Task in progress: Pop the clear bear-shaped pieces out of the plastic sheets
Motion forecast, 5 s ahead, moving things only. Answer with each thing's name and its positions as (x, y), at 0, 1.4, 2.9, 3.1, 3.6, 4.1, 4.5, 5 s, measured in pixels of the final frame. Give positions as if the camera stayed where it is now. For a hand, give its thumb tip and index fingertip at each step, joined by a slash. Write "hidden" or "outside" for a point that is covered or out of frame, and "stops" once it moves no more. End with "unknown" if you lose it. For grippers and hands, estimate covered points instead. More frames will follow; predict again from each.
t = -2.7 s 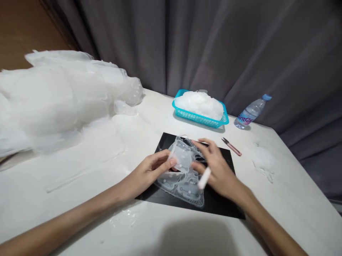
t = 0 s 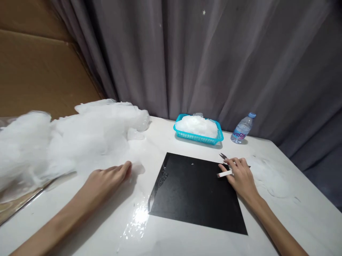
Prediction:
white flat pen-like tool: (227, 173) (228, 199) (224, 196) (223, 214) (228, 179) (241, 172) (238, 180) (238, 180)
clear plastic sheet of molded pieces: (115, 186) (211, 174) (201, 189) (201, 191) (204, 193) stops
left hand: (127, 173)/(128, 176) (190, 149)/(211, 168) (199, 196)/(198, 168) (198, 208)/(200, 174) (197, 216)/(202, 178) (216, 186)/(214, 173) (216, 190)/(216, 170) (217, 191)/(214, 169)
right hand: (221, 165)/(222, 163) (208, 184)/(197, 178) (215, 205)/(222, 199) (220, 234)/(221, 223) (222, 178)/(224, 189) (232, 161)/(222, 168) (221, 176)/(221, 177) (219, 177)/(219, 179)

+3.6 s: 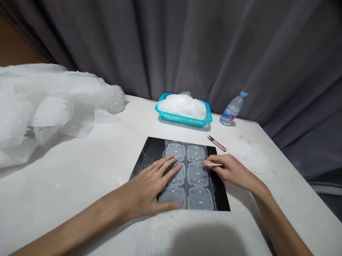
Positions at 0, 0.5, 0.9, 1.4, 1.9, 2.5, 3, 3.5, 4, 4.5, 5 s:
white flat pen-like tool: (213, 164) (227, 156) (223, 164) (223, 164) (222, 168) (221, 170) (223, 159) (229, 161) (241, 158) hidden hidden
left hand: (179, 206)/(185, 165) (201, 172)/(199, 158) (201, 177)/(201, 155) (202, 177)/(199, 154) (201, 177)/(199, 153) (201, 178)/(199, 153) (203, 178)/(194, 139) (201, 160)/(191, 146) (199, 148)/(192, 153) (195, 150)/(190, 152) (195, 150)/(190, 153)
right hand: (206, 164)/(208, 174) (218, 145)/(208, 154) (206, 161)/(206, 162) (204, 163)/(204, 165) (206, 163)/(204, 166) (205, 165)/(202, 166) (210, 145)/(202, 144) (210, 148)/(203, 147) (226, 141)/(214, 151) (203, 157)/(202, 159) (202, 156)/(201, 159)

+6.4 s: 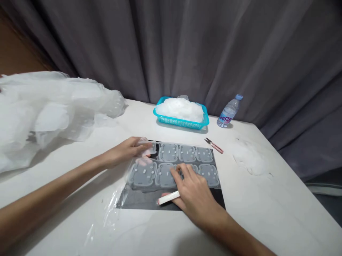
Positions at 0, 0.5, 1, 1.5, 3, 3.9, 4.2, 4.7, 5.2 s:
white flat pen-like tool: (169, 198) (207, 188) (212, 158) (201, 163) (208, 171) (210, 182) (222, 146) (225, 161) (206, 167)
clear plastic sheet of molded pieces: (174, 165) (169, 189) (171, 185) stops
clear bear-shaped piece: hidden hidden (201, 156) (187, 155) (189, 153) (188, 153) (200, 138) (180, 156) (185, 157)
left hand: (158, 147)/(151, 154) (144, 197)/(135, 218) (187, 188)/(196, 162) (185, 202)/(180, 168) (191, 179)/(191, 154) (192, 179)/(187, 145) (191, 179)/(185, 141) (188, 152)/(179, 157) (189, 153)/(183, 155)
right hand: (166, 190)/(171, 171) (197, 182)/(190, 192) (206, 158)/(214, 159) (196, 152)/(188, 149) (193, 165)/(190, 167) (193, 167)/(184, 160) (210, 136)/(205, 137) (203, 154)/(193, 157) (193, 157)/(192, 161)

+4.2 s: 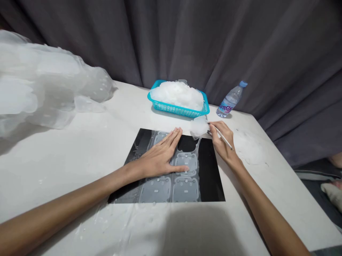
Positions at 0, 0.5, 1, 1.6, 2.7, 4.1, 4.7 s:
white flat pen-like tool: (222, 137) (229, 151) (206, 158) (210, 156) (198, 142) hidden hidden
clear bear-shaped piece: (199, 127) (178, 146) (183, 147) (184, 150) (188, 164) (183, 145) (183, 147)
left hand: (189, 170)/(183, 131) (187, 142)/(177, 148) (188, 144)/(181, 145) (189, 147)/(190, 145) (189, 166)/(196, 164) (181, 138)/(187, 140) (166, 124)/(190, 139)
right hand: (211, 125)/(205, 126) (205, 144)/(194, 147) (192, 147)/(191, 152) (194, 147)/(193, 150) (197, 138)/(195, 141) (194, 148)/(194, 153) (194, 146)/(191, 144)

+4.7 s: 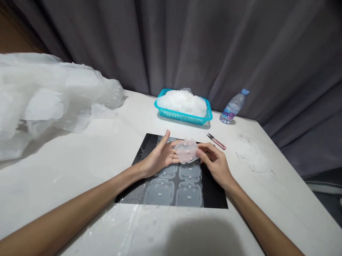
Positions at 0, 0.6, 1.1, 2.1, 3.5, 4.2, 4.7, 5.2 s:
white flat pen-like tool: hidden hidden hidden (203, 158) (189, 173) (186, 175) (189, 177) (188, 176)
clear plastic sheet of molded pieces: (175, 181) (175, 181) (175, 181) (175, 181) (177, 189) (178, 190) stops
left hand: (171, 129)/(194, 144) (171, 130)/(194, 152) (172, 131)/(191, 152) (166, 170)/(172, 152) (169, 181)/(171, 159) stops
right hand: (197, 150)/(195, 148) (198, 153)/(198, 157) (199, 147)/(198, 150) (207, 167)/(214, 166) (170, 172)/(167, 173) stops

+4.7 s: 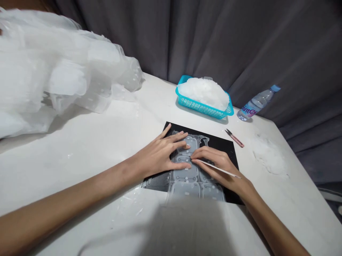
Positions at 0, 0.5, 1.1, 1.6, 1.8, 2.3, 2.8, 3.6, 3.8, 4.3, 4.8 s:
white flat pen-like tool: (215, 168) (215, 168) (216, 167) (211, 174) (211, 178) (245, 138) (207, 155) (197, 139) (208, 134) (224, 152) (225, 145)
clear bear-shaped piece: (188, 145) (188, 145) (188, 145) (188, 145) (188, 142) (206, 125) (184, 163) (189, 166) (191, 161) (193, 154) (194, 152)
left hand: (192, 169)/(190, 148) (191, 168)/(191, 148) (190, 167)/(191, 147) (191, 161)/(187, 147) (187, 168)/(186, 160) (193, 148)/(188, 152) (190, 153)/(189, 144) (189, 161)/(183, 168) (190, 153)/(186, 155) (192, 141)/(187, 145) (188, 132)/(198, 140)
right hand: (197, 161)/(192, 163) (196, 161)/(190, 163) (197, 161)/(193, 162) (192, 160)/(187, 155) (190, 160)/(182, 153) (219, 124)/(211, 125) (197, 138)/(190, 146) (200, 129)/(198, 134) (203, 129)/(203, 123) (202, 149)/(200, 152) (203, 143)/(202, 148)

